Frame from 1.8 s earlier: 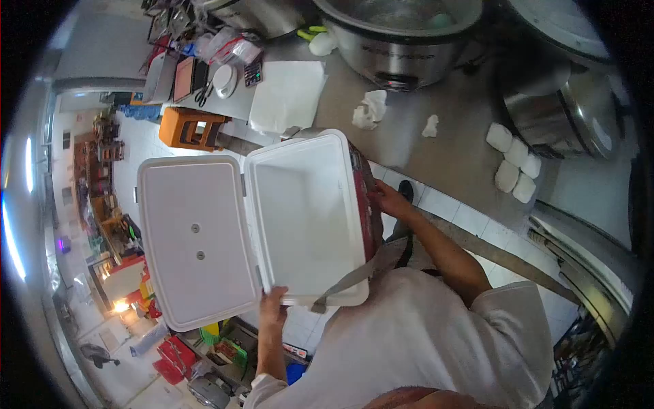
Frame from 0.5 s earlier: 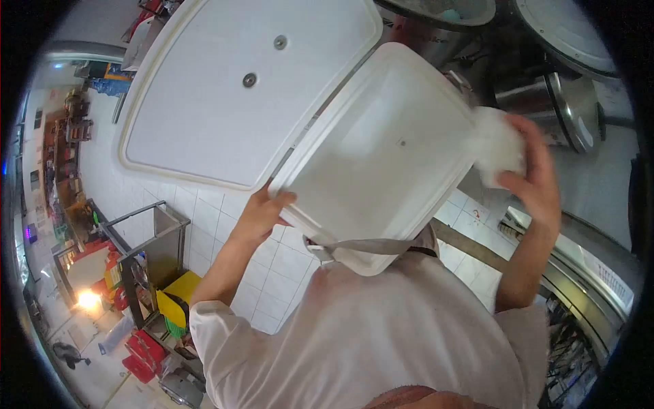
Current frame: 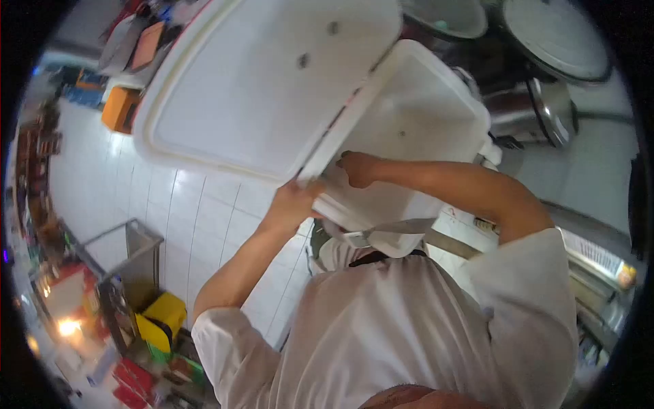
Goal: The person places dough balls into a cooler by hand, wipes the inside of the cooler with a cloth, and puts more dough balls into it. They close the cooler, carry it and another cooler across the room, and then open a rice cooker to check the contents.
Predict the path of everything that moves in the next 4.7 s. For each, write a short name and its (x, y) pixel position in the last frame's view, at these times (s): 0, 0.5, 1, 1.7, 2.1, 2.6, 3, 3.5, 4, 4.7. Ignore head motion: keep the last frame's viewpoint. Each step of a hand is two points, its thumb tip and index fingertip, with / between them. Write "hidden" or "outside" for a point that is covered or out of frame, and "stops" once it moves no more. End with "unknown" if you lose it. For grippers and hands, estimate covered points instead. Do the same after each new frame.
red cooler with white interior and grey strap: (399, 148) (399, 141) (406, 139) (407, 139) (408, 137) (410, 145) (403, 148) (422, 148) (425, 138) (425, 138)
white wrapped dough ball: (335, 174) (357, 167) stops
white wrapped dough ball: hidden (470, 125) (485, 140) (385, 179) stops
white wrapped dough ball: (489, 141) (489, 141) hidden hidden (486, 136) (434, 141) (368, 147) (375, 141) stops
white wrapped dough ball: (492, 171) (492, 171) (492, 171) (492, 171) (492, 171) (492, 171) (492, 171) (492, 171) (492, 170) (401, 153)
left hand: (322, 185)/(317, 178) (329, 184)/(317, 175) (330, 181)/(322, 172) (329, 182)/(325, 177) (335, 185)/(324, 177) (338, 187)/(333, 177) (335, 186)/(333, 175) (344, 190)/(338, 181) (354, 188)/(349, 179) (353, 186)/(345, 173)
right hand: (347, 178)/(337, 168) (470, 132)/(479, 119) (482, 140)/(491, 130) (477, 132)/(475, 122) (476, 133)/(495, 139) (442, 163)/(432, 117) (376, 164)/(371, 144) (511, 137)/(506, 137) (493, 161)/(504, 158) (468, 130)/(462, 116)

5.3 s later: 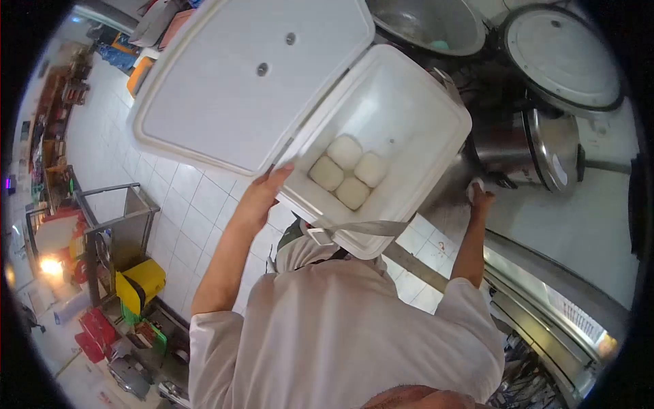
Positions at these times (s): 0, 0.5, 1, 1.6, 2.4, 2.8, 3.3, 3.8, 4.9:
red cooler with white interior and grey strap: (376, 151) (322, 171) (312, 153) (355, 161) (129, 226) (44, 213) (54, 124) (71, 94) (78, 122)
white wrapped dough ball: (475, 188) (357, 137) (319, 142) hidden hidden hidden hidden hidden hidden
left hand: (289, 167)/(290, 165) (275, 160)/(274, 149) (217, 177)/(238, 154) (289, 197)/(286, 168) (218, 180)/(248, 168) (120, 191)/(136, 175) (85, 137)/(94, 129) (91, 93)/(97, 93) (135, 181)/(145, 189)
right hand: (478, 184)/(483, 186) (372, 145)/(366, 120) (470, 156)/(459, 146) (448, 189)/(433, 180) (60, 130)/(70, 115) unknown

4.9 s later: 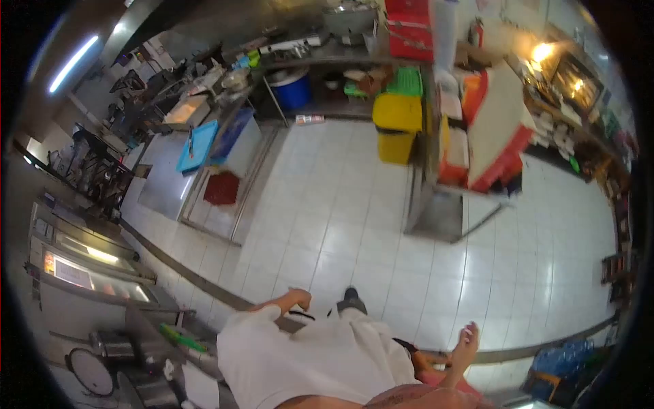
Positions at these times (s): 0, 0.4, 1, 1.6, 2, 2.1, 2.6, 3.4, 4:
clear plastic pitcher with whisk: hidden (372, 40) (372, 40) (368, 43) (331, 40) (327, 40) (323, 46) stops
rice paddle with wooden handle: hidden hidden (363, 5) (363, 5) (363, 5) (363, 5) (363, 5) (394, 1) (437, 27)
left hand: (314, 310)/(312, 300) (371, 154)/(370, 157) (277, 127)/(274, 132) (341, 31)/(341, 29) (330, 35)/(332, 34) (327, 36)/(328, 36) (324, 37)/(323, 39) (328, 33)/(326, 33) (305, 29)/(306, 29)
right hand: (462, 333)/(470, 324) (399, 201)/(401, 197) (360, 53)/(364, 55) (371, 43)/(378, 40) (335, 37)/(342, 38) (343, 28)/(346, 31) outside outside outside

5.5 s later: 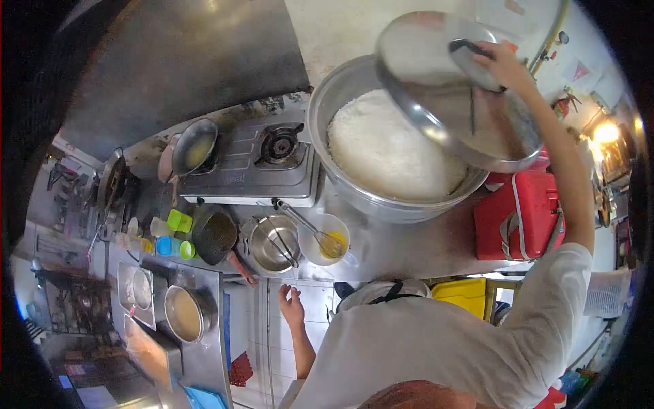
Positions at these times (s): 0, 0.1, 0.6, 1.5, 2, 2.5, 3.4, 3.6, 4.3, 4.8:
large steel rice cooker lid: (458, 90) (429, 97) (399, 126) outside hidden hidden hidden hidden hidden hidden
left hand: (292, 291)/(287, 287) (293, 296)/(287, 292) (332, 343)/(327, 344) (353, 332)/(354, 327) outside outside unknown
right hand: (476, 58)/(475, 47) (438, 65)/(434, 51) (403, 97)/(394, 84) outside unknown

